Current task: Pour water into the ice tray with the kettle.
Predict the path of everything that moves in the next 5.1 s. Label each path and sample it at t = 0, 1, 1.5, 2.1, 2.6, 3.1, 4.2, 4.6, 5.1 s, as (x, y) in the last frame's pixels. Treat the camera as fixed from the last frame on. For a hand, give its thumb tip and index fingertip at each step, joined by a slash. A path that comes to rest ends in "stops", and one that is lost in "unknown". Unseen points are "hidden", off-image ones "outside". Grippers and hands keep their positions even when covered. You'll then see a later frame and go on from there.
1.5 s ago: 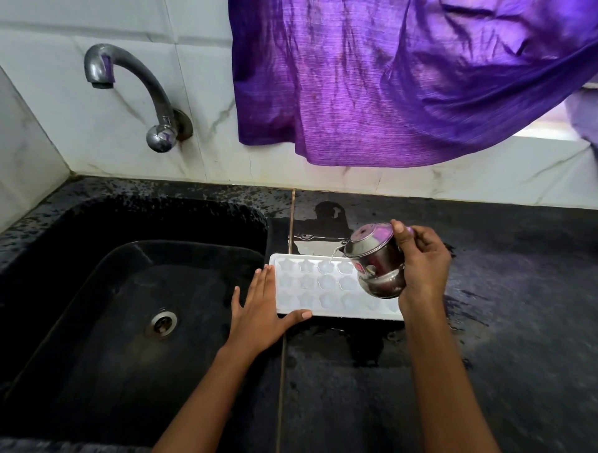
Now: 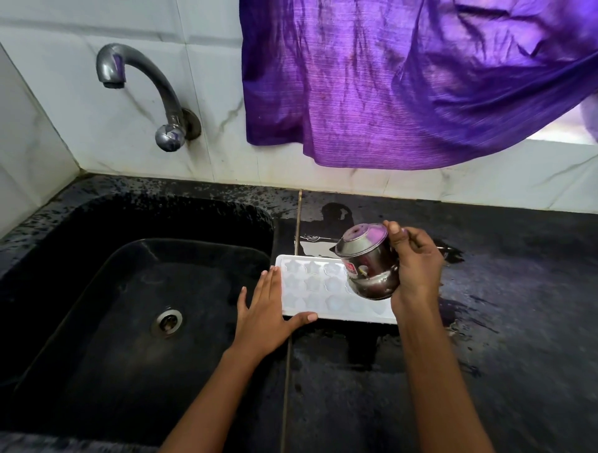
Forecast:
small steel kettle with lid: (368, 261) (362, 255) (359, 256) (338, 251) (339, 244) (342, 246) (455, 289) (458, 288) (467, 288)
right hand: (389, 222)/(394, 230) (376, 214)/(383, 222) (382, 218)/(386, 223) (348, 211)/(354, 221) (348, 203)/(355, 213) (358, 205)/(365, 215) (481, 245)/(486, 261) (486, 244)/(493, 258) (494, 241)/(503, 255)

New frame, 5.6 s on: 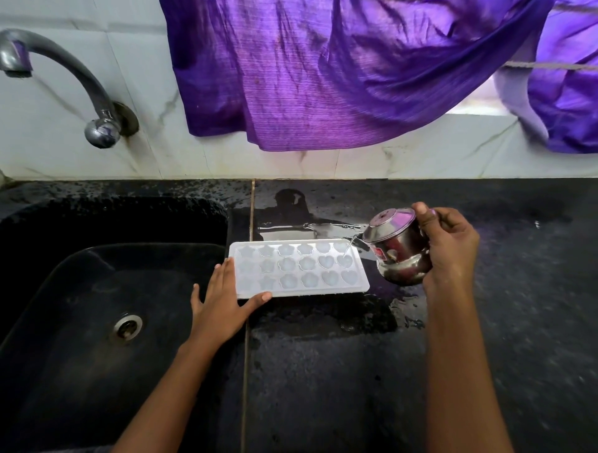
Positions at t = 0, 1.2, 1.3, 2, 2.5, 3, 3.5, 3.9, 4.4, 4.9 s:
small steel kettle with lid: (398, 246) (379, 245) (378, 245) (378, 243) (373, 242) (354, 246) (354, 244) (356, 241) (355, 242) (336, 243)
right hand: (416, 200)/(424, 211) (394, 200)/(401, 210) (394, 199)/(401, 209) (393, 198)/(399, 206) (396, 199)/(400, 209) (367, 203)/(373, 212) (363, 201)/(370, 209) (366, 198)/(374, 206) (367, 200)/(375, 208) (347, 201)/(353, 210)

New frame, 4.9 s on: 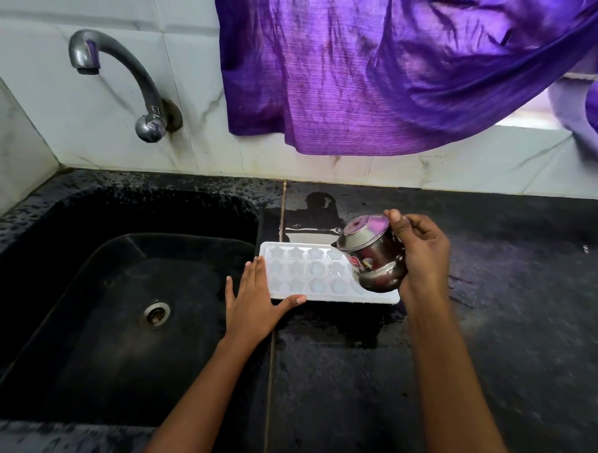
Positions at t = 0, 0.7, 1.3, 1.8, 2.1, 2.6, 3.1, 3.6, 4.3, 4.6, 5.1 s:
small steel kettle with lid: (373, 252) (369, 247) (371, 244) (368, 247) (356, 249) (345, 247) (346, 239) (344, 241) (325, 244) (319, 241) (318, 235)
right hand: (388, 211)/(394, 220) (377, 205)/(383, 214) (378, 202)/(387, 212) (383, 207)/(389, 215) (371, 208)/(376, 217) (351, 207)/(358, 215) (350, 197)/(359, 207) (355, 200)/(360, 208) (332, 203)/(337, 212) (323, 200)/(328, 208) (320, 193)/(328, 202)

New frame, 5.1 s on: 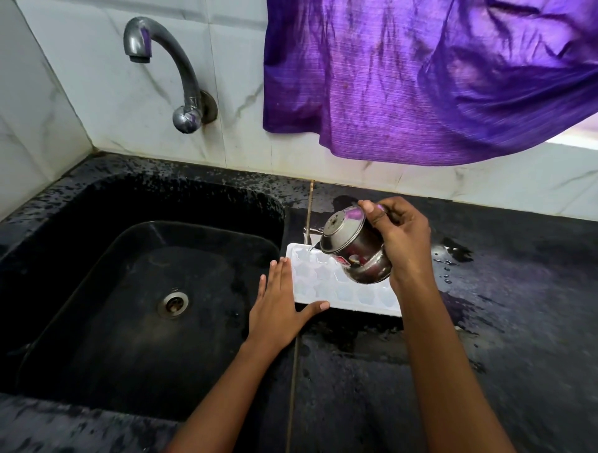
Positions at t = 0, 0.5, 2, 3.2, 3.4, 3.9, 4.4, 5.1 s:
small steel kettle with lid: (356, 244) (369, 247) (479, 294) (479, 291) (477, 290) (456, 286) (452, 283) (458, 280)
right hand: (362, 201)/(369, 211) (393, 204)/(395, 214) (503, 251)/(513, 264) (512, 251)/(510, 256) (511, 253)/(510, 259) (474, 244)/(485, 254) (470, 241)/(476, 250) (479, 238)/(484, 244)

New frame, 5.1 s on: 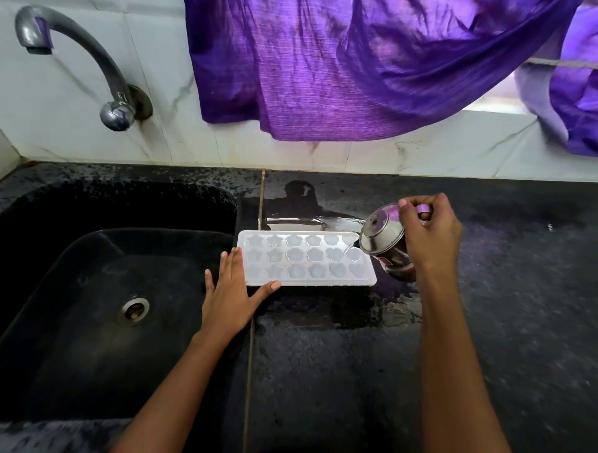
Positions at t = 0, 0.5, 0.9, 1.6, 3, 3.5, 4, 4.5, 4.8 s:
small steel kettle with lid: (390, 240) (389, 244) (372, 247) (363, 244) (360, 241) (344, 242) (338, 239) (337, 235) (338, 234)
right hand: (403, 198)/(408, 203) (406, 202)/(411, 211) (385, 204)/(391, 214) (373, 200)/(377, 208) (373, 198)/(381, 205) (352, 198)/(358, 204) (343, 195)/(348, 202) (342, 189)/(347, 197) (343, 188)/(350, 196)

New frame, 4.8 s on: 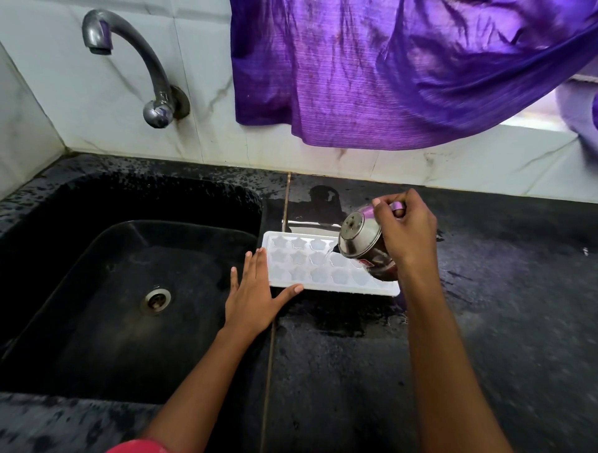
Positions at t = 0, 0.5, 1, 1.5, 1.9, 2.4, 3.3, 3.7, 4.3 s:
small steel kettle with lid: (368, 242) (367, 247) (352, 246) (339, 244) (339, 239) (341, 236) (321, 238) (314, 236) (315, 231)
right hand: (376, 196)/(383, 205) (380, 203)/(386, 211) (363, 203)/(369, 210) (341, 203)/(344, 208) (342, 195)/(346, 201) (345, 191)/(348, 198) (325, 194)/(330, 202) (313, 194)/(318, 200) (314, 188)/(318, 193)

